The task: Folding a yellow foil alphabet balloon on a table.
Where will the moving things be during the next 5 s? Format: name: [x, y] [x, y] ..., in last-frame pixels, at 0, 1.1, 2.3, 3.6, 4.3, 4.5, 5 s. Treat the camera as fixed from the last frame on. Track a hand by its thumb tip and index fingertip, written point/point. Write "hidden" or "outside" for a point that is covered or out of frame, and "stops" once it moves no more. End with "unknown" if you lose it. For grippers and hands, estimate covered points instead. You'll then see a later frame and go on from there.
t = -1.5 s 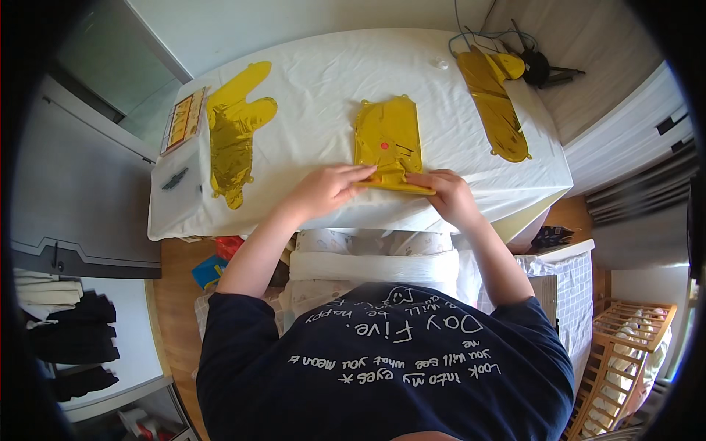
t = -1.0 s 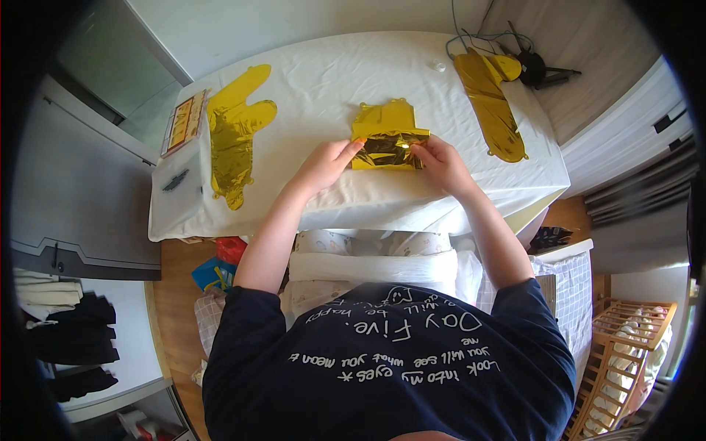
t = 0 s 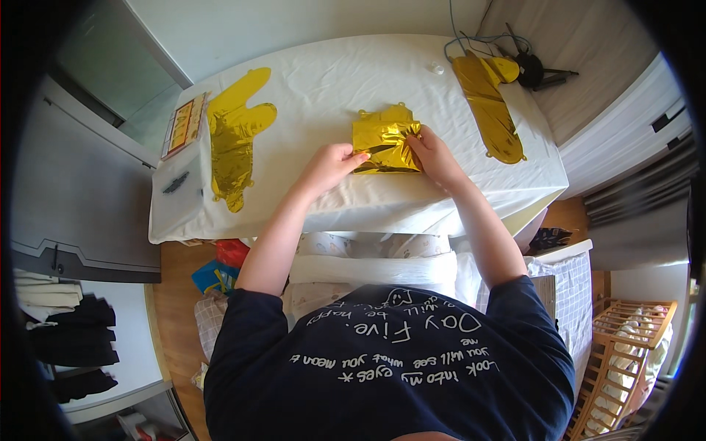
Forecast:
left hand: [365, 157]/[356, 163] [396, 160]/[402, 131] [400, 172]/[409, 137] [403, 179]/[415, 145] [398, 149]/[401, 113] [392, 136]/[398, 116] [391, 179]/[396, 140]
right hand: [409, 136]/[411, 143] [409, 137]/[413, 131] [420, 189]/[425, 166] [430, 186]/[421, 172] [402, 184]/[397, 163] [403, 186]/[399, 163] [403, 194]/[396, 172]

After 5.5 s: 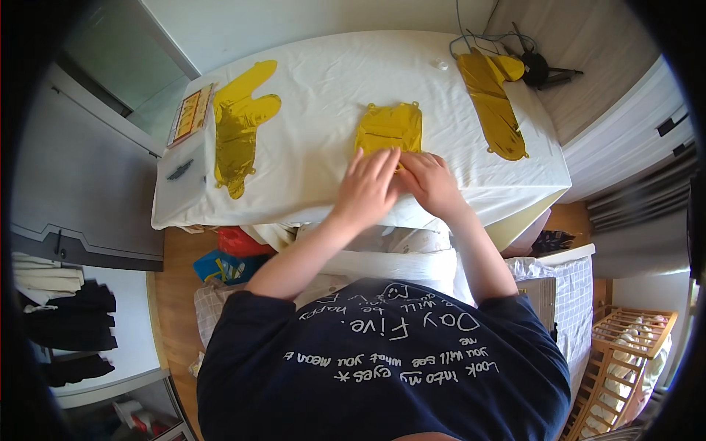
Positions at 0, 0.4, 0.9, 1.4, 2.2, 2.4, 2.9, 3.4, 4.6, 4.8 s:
yellow foil letter balloon: [389, 137] [393, 156] [394, 164] [382, 160] [383, 163] [381, 163] [384, 162] [371, 119] [363, 131] [358, 128]
left hand: [398, 186]/[396, 147] [383, 199]/[393, 180] [394, 198]/[386, 164] [372, 161]/[364, 132] [376, 173]/[367, 131] [375, 198]/[370, 172] [368, 189]/[372, 171] [335, 137]/[345, 134] [323, 148]/[343, 137] [320, 144]/[342, 133]
right hand: [402, 174]/[399, 154] [411, 188]/[402, 174] [410, 194]/[412, 187] [379, 214]/[375, 196] [390, 200]/[377, 171] [396, 201]/[383, 176] [396, 192]/[390, 177] [421, 157]/[432, 143] [403, 173]/[407, 162] [403, 174]/[409, 161]

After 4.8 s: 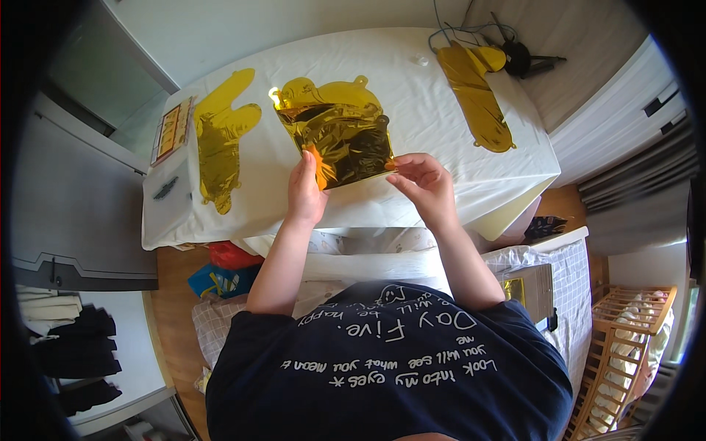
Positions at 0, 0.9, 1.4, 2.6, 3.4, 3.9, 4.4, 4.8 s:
yellow foil letter balloon: [340, 132] [348, 137] [353, 149] [368, 137] [366, 149] stops
left hand: [303, 152]/[324, 138] [310, 156]/[327, 144] [309, 151]/[329, 137] [330, 162]/[328, 152] [341, 166]/[333, 152] [368, 160]/[357, 139] [378, 167]/[354, 133] [376, 166]/[354, 133]
right hand: [389, 176]/[395, 162] [393, 154]/[389, 160] [399, 156]/[397, 167] [411, 152]/[404, 162] [400, 155]/[407, 149] [399, 157]/[406, 151] [389, 180]/[387, 156] [389, 200]/[386, 167]

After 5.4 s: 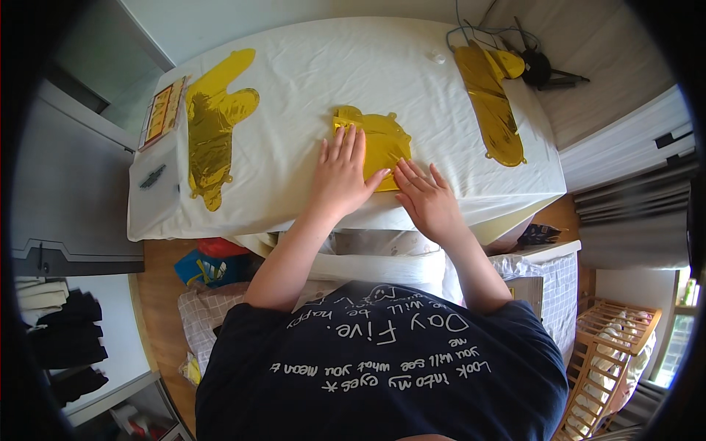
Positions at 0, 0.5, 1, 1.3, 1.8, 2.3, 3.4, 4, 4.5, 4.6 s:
left hand: [382, 170]/[358, 130] [395, 193]/[384, 160] [388, 207]/[383, 171] [389, 207]/[384, 172] [393, 210]/[386, 174] [396, 212]/[379, 185] [360, 203]/[358, 186] [358, 197]/[356, 182] [365, 180]/[358, 144] [365, 181]/[357, 145]
right hand: [399, 198]/[399, 168] [402, 198]/[399, 169] [376, 128]/[370, 114] [340, 128]/[337, 113] [371, 138]/[359, 124] [381, 189]/[368, 164] [373, 185]/[364, 163] [378, 187]/[364, 168] [377, 189]/[363, 166] [383, 184]/[368, 158]

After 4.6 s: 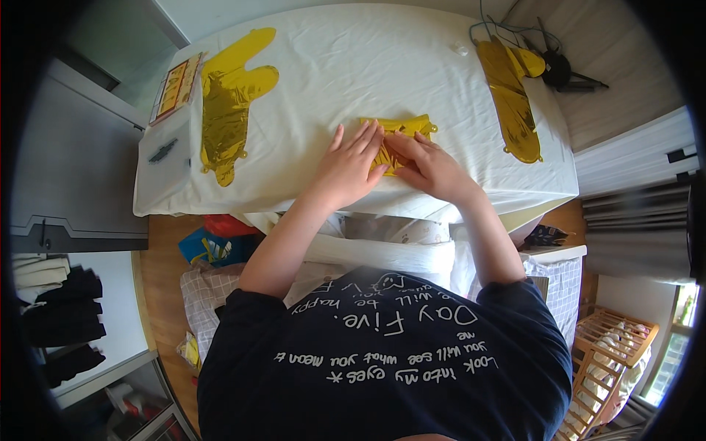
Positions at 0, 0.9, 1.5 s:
left hand: [382, 165]/[376, 128] [385, 166]/[378, 124] [391, 151]/[389, 118]

